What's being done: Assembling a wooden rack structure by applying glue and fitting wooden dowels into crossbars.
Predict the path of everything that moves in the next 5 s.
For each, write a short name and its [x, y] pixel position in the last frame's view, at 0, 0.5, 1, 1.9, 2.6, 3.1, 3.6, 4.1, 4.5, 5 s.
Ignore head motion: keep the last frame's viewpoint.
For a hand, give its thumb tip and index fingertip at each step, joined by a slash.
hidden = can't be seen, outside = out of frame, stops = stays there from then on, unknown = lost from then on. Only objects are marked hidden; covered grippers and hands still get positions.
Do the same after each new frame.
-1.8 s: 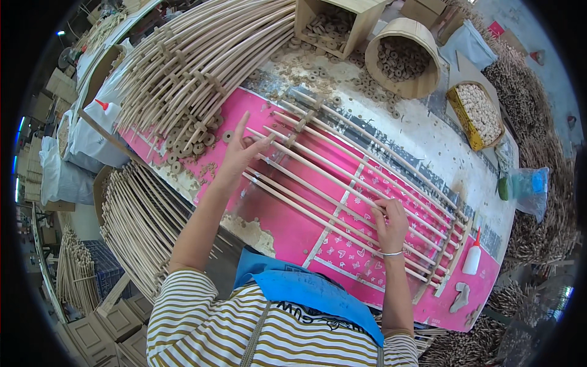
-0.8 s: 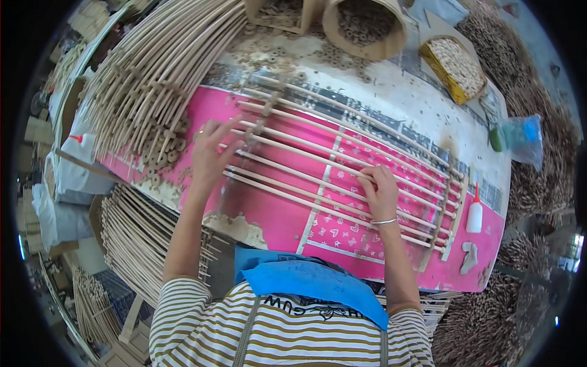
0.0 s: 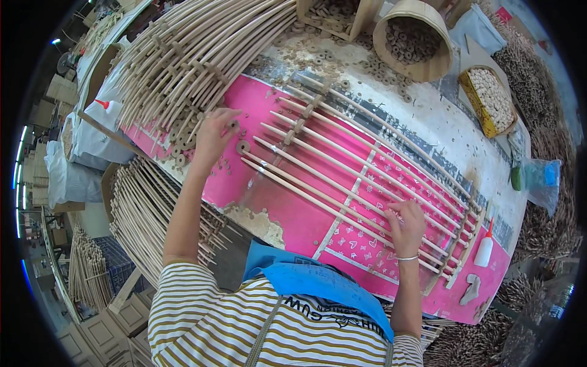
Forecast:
small brown ring: [233, 125] [239, 120] [246, 128] [266, 143] [281, 147] [280, 150] [282, 151] [277, 156] stops
small brown ring: [243, 147] [243, 147] [243, 147] hidden hidden hidden hidden [243, 147] [231, 136] [242, 140]
left hand: [236, 129]/[242, 112] [239, 128]/[240, 114] [243, 127]/[249, 120] [268, 140]/[251, 112] [267, 142]/[254, 112] [268, 153]/[275, 132] [271, 156]/[279, 140] [238, 154]/[245, 136] [230, 147]/[230, 130] [239, 143]/[245, 137]
right hand: [387, 212]/[393, 206] [378, 212]/[383, 208] [380, 211]/[383, 209] [380, 209]/[384, 207] [375, 200]/[380, 200] [378, 204]/[383, 202] [378, 205]/[384, 202] [372, 223]/[378, 218] stops

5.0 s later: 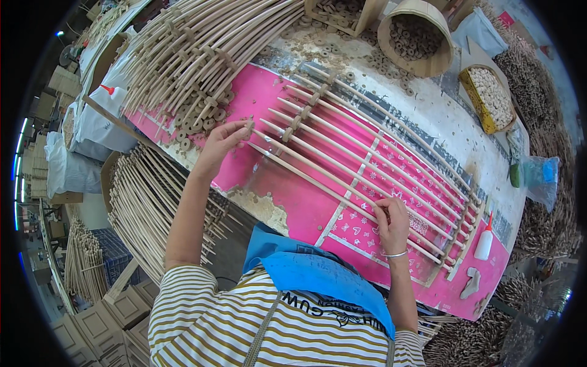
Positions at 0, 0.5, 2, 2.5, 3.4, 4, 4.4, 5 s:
small brown ring: [249, 126] [269, 140] [279, 147] [278, 152] stops
small brown ring: hidden hidden hidden hidden [227, 132] [254, 153] [263, 160] [267, 163]
left hand: [246, 129]/[251, 124] [263, 140]/[268, 137] [271, 156]/[276, 140] [238, 139]/[238, 124] [227, 137]/[227, 128] [251, 154]/[237, 125] [260, 162]/[242, 126] [262, 169]/[269, 152]
right hand: [377, 208]/[380, 205] [376, 209]/[381, 207] [374, 207]/[380, 205] [373, 223]/[380, 214] [375, 224]/[378, 219] [372, 223]/[376, 217] stops

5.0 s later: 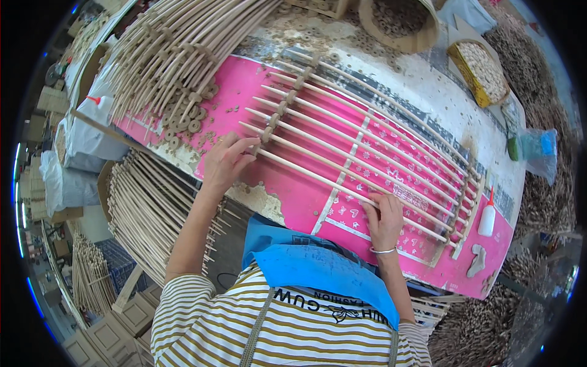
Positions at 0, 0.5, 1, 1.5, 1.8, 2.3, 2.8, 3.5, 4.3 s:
left hand: [251, 158]/[257, 139] [241, 150]/[247, 132] [234, 148]/[240, 131] [248, 133]/[253, 120] [246, 134]/[253, 121] [243, 130]/[245, 115] [247, 134]/[248, 121] [250, 158]/[251, 141] [250, 144]/[250, 133]
right hand: [367, 203]/[374, 200] [358, 198]/[366, 196] [352, 195]/[360, 191] [387, 194]/[387, 189] [383, 191]/[383, 188] [397, 199]/[401, 194] [393, 198]/[399, 193] [379, 211]/[385, 206] [379, 220]/[387, 213]

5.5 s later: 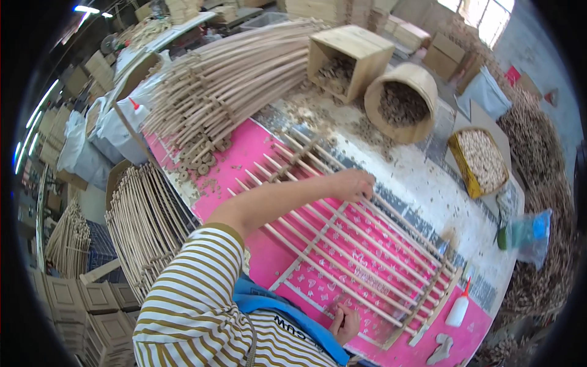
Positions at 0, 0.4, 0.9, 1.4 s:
bunch of pointed wooden dowels: [370, 202] [373, 188] [159, 171] [150, 216]
left hand: [358, 201]/[362, 200] [366, 192]/[370, 188] [156, 196]/[153, 187] [161, 246]/[159, 244]
right hand: [339, 308]/[339, 305] [342, 308]/[342, 305] [359, 298]/[360, 295] [358, 296]/[363, 293]

